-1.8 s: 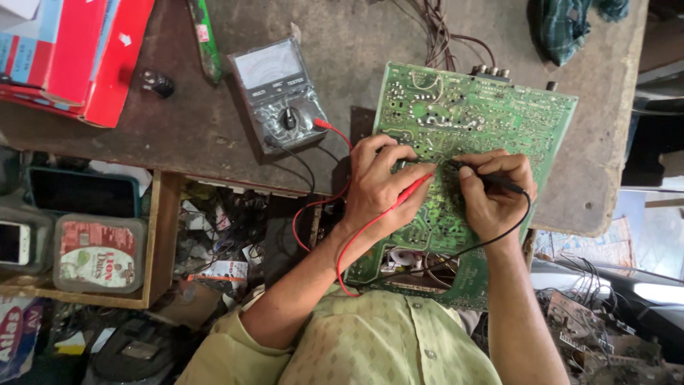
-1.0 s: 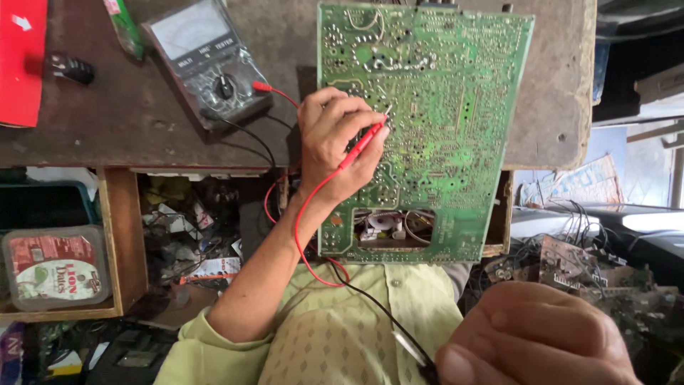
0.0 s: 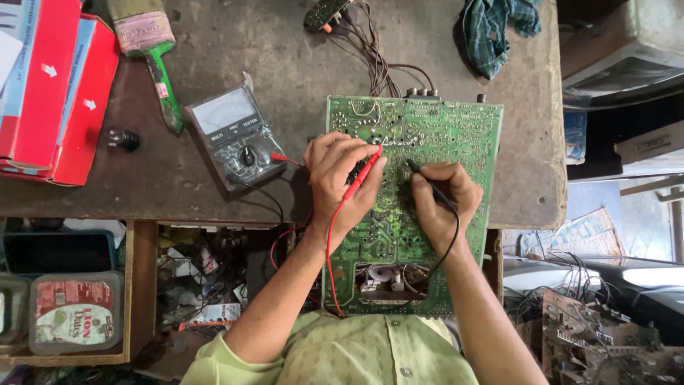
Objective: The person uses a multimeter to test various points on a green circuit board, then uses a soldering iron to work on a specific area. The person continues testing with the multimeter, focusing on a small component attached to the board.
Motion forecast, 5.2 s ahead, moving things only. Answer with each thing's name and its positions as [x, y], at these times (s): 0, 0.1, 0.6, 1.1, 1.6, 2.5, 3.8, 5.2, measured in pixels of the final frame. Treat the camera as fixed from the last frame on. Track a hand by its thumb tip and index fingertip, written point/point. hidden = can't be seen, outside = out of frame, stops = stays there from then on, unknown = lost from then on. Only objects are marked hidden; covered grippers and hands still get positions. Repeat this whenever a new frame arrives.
red multimeter probe: [363, 173] [363, 174] [368, 175] [367, 177] [368, 177] [352, 165] [340, 243] [346, 216]
black multimeter probe: [432, 185] [431, 187] [430, 183] [424, 173] [421, 174] [418, 169] [444, 268] [422, 228]
left hand: [384, 161]/[377, 149] [383, 161]/[377, 150] [387, 165]/[381, 154] [385, 165]/[382, 154] [387, 165]/[382, 155] [369, 149]/[361, 140] [362, 227]/[355, 223] [371, 205]/[358, 197]
right hand: [421, 175]/[427, 175] [421, 177]/[428, 178] [420, 172]/[427, 173] [413, 164]/[419, 158] [410, 165]/[414, 158] [404, 162]/[411, 151] [433, 261]/[435, 252] [408, 214]/[415, 215]

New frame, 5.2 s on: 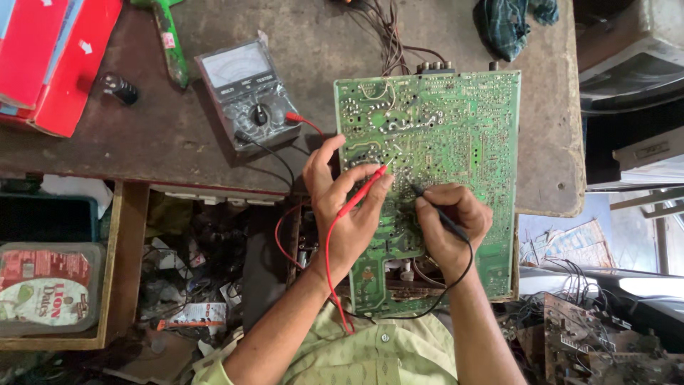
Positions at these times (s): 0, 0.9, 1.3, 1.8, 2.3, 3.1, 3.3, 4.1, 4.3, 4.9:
black multimeter probe: [439, 213] [431, 199] [430, 203] [434, 205] [427, 208] [433, 211] [429, 211] [429, 216] [435, 216] [433, 207]
right hand: [424, 198]/[432, 199] [412, 185]/[418, 183] [411, 189]/[415, 186] [417, 191]/[424, 193] [409, 194]/[414, 190] [414, 194]/[419, 195] [411, 198]/[416, 198] [412, 202]/[419, 203] [415, 200]/[421, 203] [413, 190]/[419, 190]

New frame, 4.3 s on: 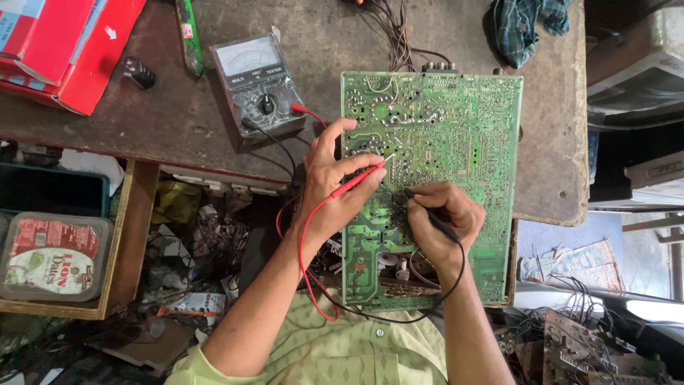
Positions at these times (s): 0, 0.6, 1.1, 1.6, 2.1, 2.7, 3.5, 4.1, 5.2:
red multimeter probe: [358, 179] [358, 179] [360, 179] [366, 189] [368, 189] [373, 186] [358, 167] [368, 152] [371, 149]
black multimeter probe: [432, 216] [429, 207] [426, 206] [457, 203] [440, 205] [438, 204] [443, 209] [439, 208] [428, 196]
left hand: [382, 177]/[379, 162] [383, 177]/[380, 162] [382, 176]/[379, 160] [392, 184]/[387, 170] [389, 183]/[385, 169] [392, 180]/[387, 167] [385, 161]/[373, 151] [404, 157]/[386, 152] [407, 154]/[390, 151]
right hand: [413, 199]/[418, 202] [411, 189]/[417, 189] [413, 188]/[418, 187] [440, 184]/[446, 187] [424, 188]/[429, 189] [423, 188]/[427, 186] [424, 194]/[427, 194] [419, 191]/[423, 191] [411, 185]/[420, 180]

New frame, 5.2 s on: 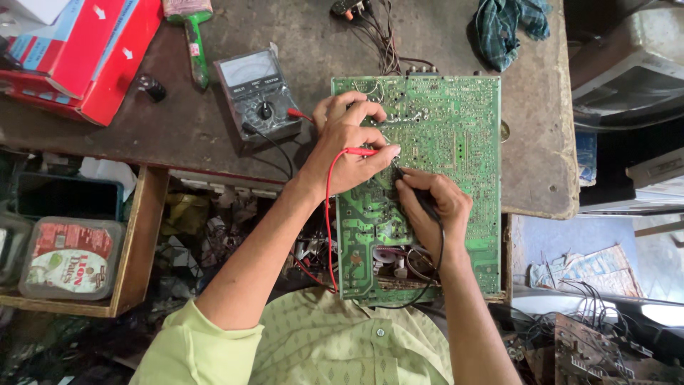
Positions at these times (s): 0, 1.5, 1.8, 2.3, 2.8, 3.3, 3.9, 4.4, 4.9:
red multimeter probe: [363, 152] [426, 189] outside hidden hidden hidden hidden hidden hidden
black multimeter probe: [419, 195] [475, 220] hidden hidden hidden hidden hidden hidden hidden
yellow-handled soldering iron: hidden hidden hidden hidden hidden hidden [480, 313] [617, 298] [478, 226]
wooden drawer of electronic parts: [398, 260] [398, 260] [398, 260] [396, 263] [401, 250] [311, 208] [320, 209] [304, 204] [304, 204]
left hand: [397, 155]/[381, 153] [172, 214]/[209, 205] [12, 49]/outside [287, 293]/[286, 260] [285, 234]/[288, 211] [292, 231]/[290, 210] [294, 228]/[293, 206] [401, 196]/[341, 140] [399, 200]/[341, 139]
right hand: [403, 185]/[410, 180] [451, 207]/[457, 200] [347, 58]/outside [422, 336]/[425, 330] [390, 263]/[388, 244] [354, 199]/[357, 190] [476, 304]/[491, 293] [577, 309]/[632, 306] [497, 243]/[495, 229]

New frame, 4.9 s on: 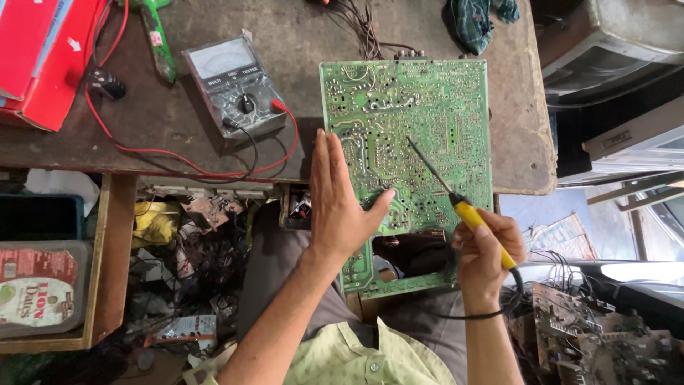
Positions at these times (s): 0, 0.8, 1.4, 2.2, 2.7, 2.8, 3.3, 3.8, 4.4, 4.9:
yellow-handled soldering iron: [466, 212] [456, 209] [451, 207] [438, 212] [554, 205] [627, 211] [575, 311] hidden hidden hidden
left hand: [390, 193]/[328, 134] [388, 151]/[383, 116] [387, 144]/[383, 126] [383, 143]/[382, 127] [370, 141]/[381, 123] [372, 137]/[384, 119] [376, 122]/[392, 109] [368, 134]/[380, 118] [366, 146]/[378, 125] [147, 14]/outside
right hand: [487, 226]/[482, 213] [476, 223]/[470, 212] [471, 222]/[464, 211] [452, 228]/[452, 220] [579, 227]/[556, 214] [638, 254]/[615, 235] [568, 309]/[576, 289] [373, 203]/[373, 201] [375, 207]/[373, 206] [459, 254]/[468, 244]

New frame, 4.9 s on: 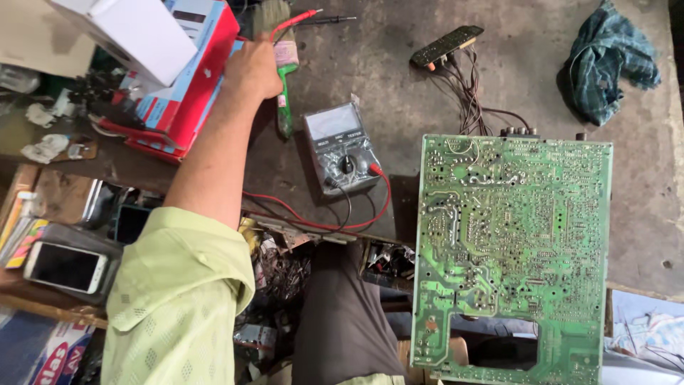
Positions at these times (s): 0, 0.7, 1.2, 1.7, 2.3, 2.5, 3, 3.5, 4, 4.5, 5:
red multimeter probe: [297, 19] [494, 91] outside hidden hidden hidden outside outside outside [526, 254] [519, 248]
black multimeter probe: [324, 20] hidden hidden hidden [353, 319] outside [404, 377] [447, 341] [416, 251] [445, 236] [446, 232]
left hand: [278, 76]/[260, 29] [293, 153]/[302, 153] outside outside [338, 332]/[347, 311] [277, 374]/[266, 358] [446, 384]/[447, 351] [477, 333]/[470, 311] [440, 244]/[430, 231] [470, 233]/[465, 215] [467, 229]/[464, 211]
right hand: [551, 341]/[564, 331] [528, 331]/[616, 312] [487, 370]/[553, 351] [501, 380]/[509, 347] [452, 319]/[454, 292] [479, 301]/[461, 285] outside outside outside [512, 236]/[519, 237] [507, 231]/[511, 234]

